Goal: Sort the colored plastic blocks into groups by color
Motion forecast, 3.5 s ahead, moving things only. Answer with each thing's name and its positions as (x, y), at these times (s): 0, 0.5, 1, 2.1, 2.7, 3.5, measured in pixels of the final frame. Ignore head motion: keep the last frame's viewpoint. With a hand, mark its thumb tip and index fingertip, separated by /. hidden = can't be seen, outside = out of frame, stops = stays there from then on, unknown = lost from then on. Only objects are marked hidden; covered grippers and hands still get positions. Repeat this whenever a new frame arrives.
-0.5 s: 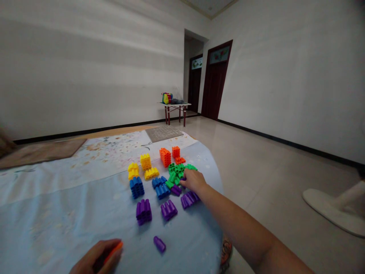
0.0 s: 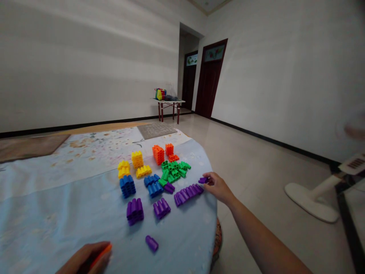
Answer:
small orange block: hidden hidden (102, 260) (98, 268) outside outside
single purple block: (204, 180) (203, 187) stops
double purple block: (169, 188) (169, 188) (169, 188) (169, 188) (168, 185) (152, 240)
right hand: (204, 184)/(202, 177) (205, 192)/(204, 184) (154, 256)/(152, 238) (171, 184)/(171, 181) (167, 191)/(164, 182) (146, 262)/(142, 241)

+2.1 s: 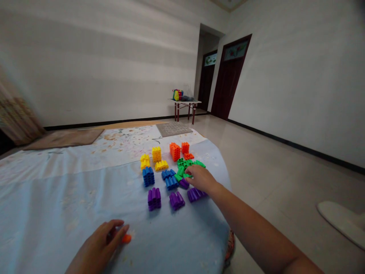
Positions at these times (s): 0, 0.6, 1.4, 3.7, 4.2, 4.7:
small orange block: (125, 238) (122, 243) (124, 249) (189, 152) (187, 154) hidden
double purple block: (184, 183) (184, 179) (169, 226) hidden (168, 226) (168, 226)
left hand: (128, 227)/(125, 227) (129, 231)/(125, 232) (125, 243)/(114, 254) unknown
right hand: (186, 179)/(187, 176) (183, 185)/(181, 176) (164, 242)/(161, 224) (188, 158)/(186, 152) (189, 158)/(184, 156) (173, 189)/(166, 178)

